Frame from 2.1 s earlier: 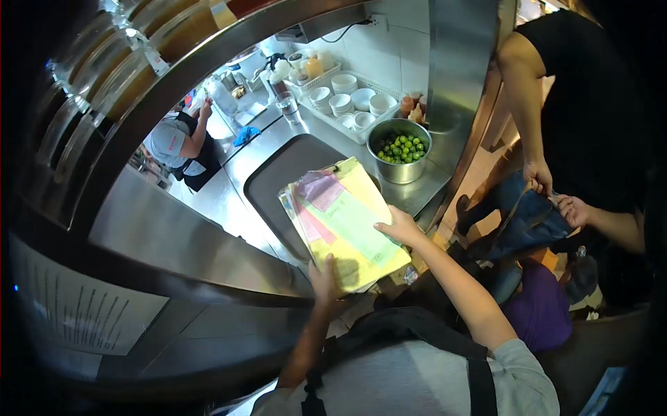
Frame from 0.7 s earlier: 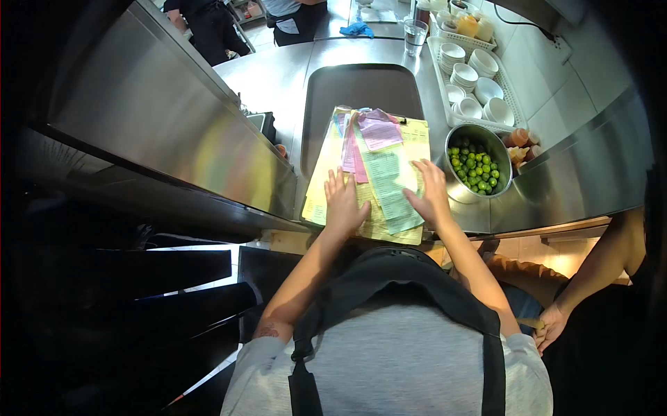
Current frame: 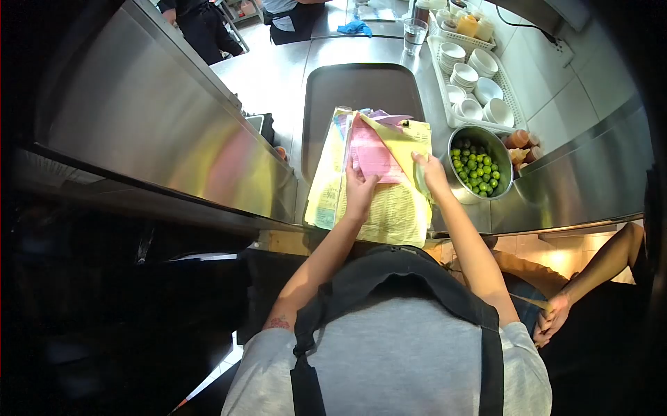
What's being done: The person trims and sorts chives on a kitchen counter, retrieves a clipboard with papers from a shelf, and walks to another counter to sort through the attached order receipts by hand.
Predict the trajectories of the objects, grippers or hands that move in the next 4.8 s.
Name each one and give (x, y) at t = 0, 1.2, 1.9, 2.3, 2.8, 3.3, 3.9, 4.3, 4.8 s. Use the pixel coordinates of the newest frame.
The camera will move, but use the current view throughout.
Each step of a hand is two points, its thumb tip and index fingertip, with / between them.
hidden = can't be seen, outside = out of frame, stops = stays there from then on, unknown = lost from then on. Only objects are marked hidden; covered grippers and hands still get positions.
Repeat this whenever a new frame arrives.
left hand: (378, 175)/(359, 154) (358, 166)/(347, 140) (391, 170)/(384, 145) (371, 149)/(357, 138) (362, 143)/(357, 142) (371, 153)/(361, 144) (372, 166)/(359, 145) stops
right hand: (412, 154)/(411, 154) (411, 155)/(416, 150) (402, 153)/(406, 157) (392, 159)/(407, 157) (383, 167)/(404, 155) (377, 160)/(382, 140) (383, 158)/(386, 147) (378, 162)/(377, 151) (372, 162)/(382, 150)

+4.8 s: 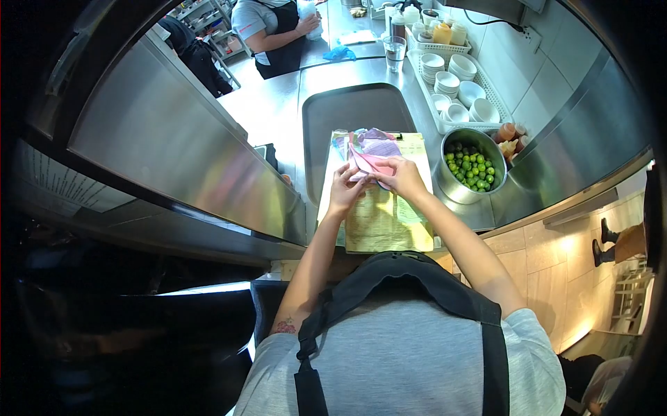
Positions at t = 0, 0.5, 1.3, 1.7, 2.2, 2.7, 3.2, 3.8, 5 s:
clipboard with colored receipts: (376, 191) (377, 191) (377, 190) (376, 191) (381, 191) (379, 193) (374, 192) (421, 205) hidden
left hand: (369, 178)/(358, 167) (366, 181)/(354, 166) (357, 177)/(357, 174) (355, 184)/(354, 192) (354, 185)/(349, 188) (354, 193)/(342, 172) (358, 175)/(355, 165) (418, 202)/(425, 190) (581, 230)/(586, 224)
right hand: (373, 176)/(380, 164) (375, 182)/(379, 164) (390, 164)/(390, 162) (396, 150)/(398, 150) (392, 162)/(392, 160) (396, 153)/(399, 153) (378, 176)/(380, 172) unknown

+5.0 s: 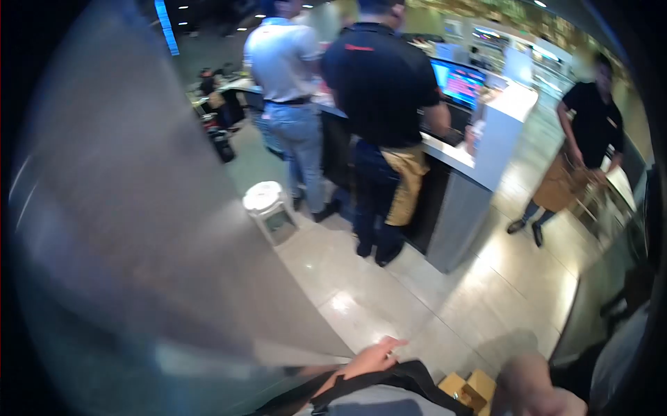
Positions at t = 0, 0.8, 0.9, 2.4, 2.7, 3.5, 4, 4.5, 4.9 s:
left hand: (396, 357)/(406, 340) (372, 223)/(374, 222) (349, 222)/(352, 223) (452, 194)/(457, 196) (456, 205)/(459, 207) (445, 228)/(443, 231) (435, 219)/(432, 222) (396, 251)/(394, 257) (324, 218)/(327, 226)

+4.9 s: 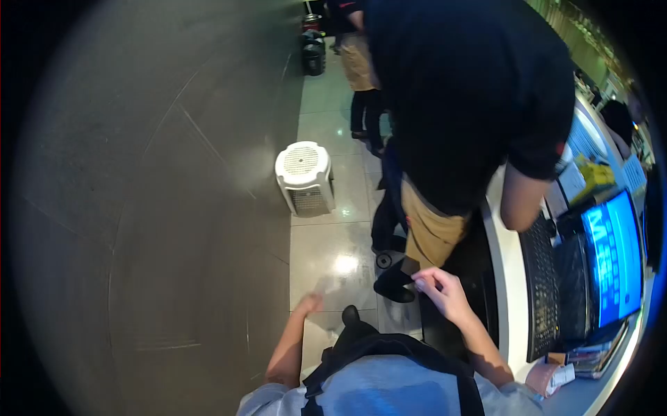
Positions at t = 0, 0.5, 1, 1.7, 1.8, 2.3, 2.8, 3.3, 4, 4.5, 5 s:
white paper napkin: hidden hidden hidden hidden hidden (499, 29) (501, 34) (421, 10) (358, 105) (313, 213) (431, 263)
left hand: (321, 292)/(321, 300) (269, 196)/(272, 201) (279, 212)/(277, 218) (329, 85)/(338, 86) (340, 73)/(348, 76) (387, 72)/(391, 76) (397, 69)/(401, 73) (385, 74)/(390, 74) (368, 114)/(377, 117) (349, 220)/(344, 228) (454, 265)/(447, 273)
right hand: (420, 283)/(417, 280) (342, 142)/(341, 136) (330, 62)/(337, 52) (437, 14)/(442, 15) (452, 21)/(456, 22) (488, 29)/(490, 29) (495, 34)/(498, 39) (428, 4)/(430, 7) (361, 94)/(378, 103) (313, 214)/(308, 228) (427, 261)/(428, 279)

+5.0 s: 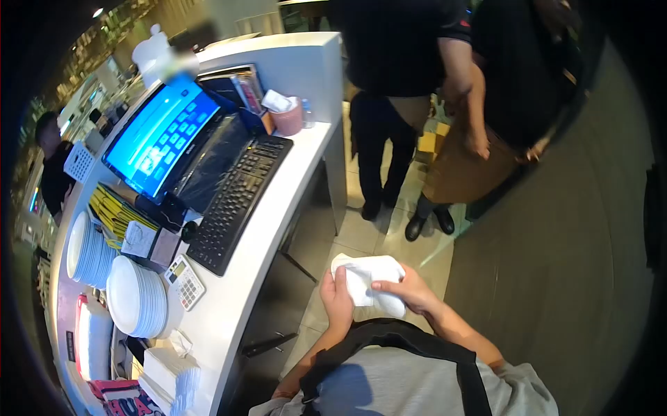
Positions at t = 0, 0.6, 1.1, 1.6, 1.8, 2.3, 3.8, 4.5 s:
white paper napkin: (368, 281) (396, 185) (407, 71) (425, 86) (445, 80) (470, 72) (575, 151) (630, 194)
left hand: (340, 268)/(348, 266) (391, 207)/(395, 213) (395, 65)/(400, 66) (441, 85)/(436, 88) (453, 93)/(447, 97) (481, 86)/(483, 89) (558, 176)/(555, 181) (577, 180)/(576, 184)
right hand: (374, 284)/(372, 269) (397, 160)/(396, 166) (405, 67)/(412, 51) (429, 84)/(448, 77) (444, 88)/(463, 89) (480, 71)/(480, 75) (573, 149)/(572, 154) (628, 204)/(630, 209)

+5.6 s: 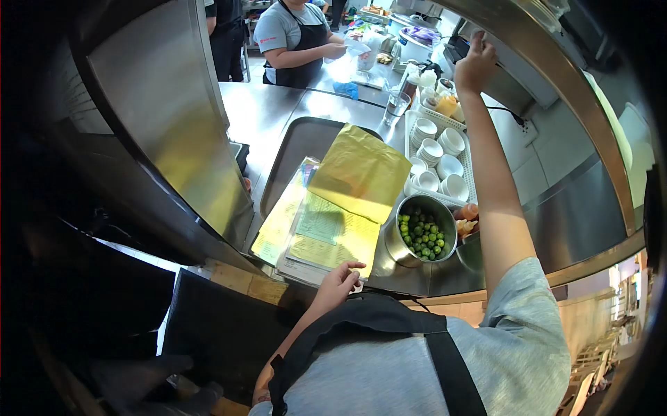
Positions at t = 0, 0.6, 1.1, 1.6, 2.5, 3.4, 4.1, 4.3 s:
white paper napkin: (480, 42) (506, 56) (524, 67) (522, 60) (486, 35) (533, 55) hidden hidden
right hand: (473, 51)/(476, 30) (498, 79)/(502, 58) (511, 70)/(525, 59) (511, 73)/(525, 54) (477, 47)/(483, 24) (523, 64)/(536, 48) (505, 73)/(512, 65) (508, 86)/(513, 80)

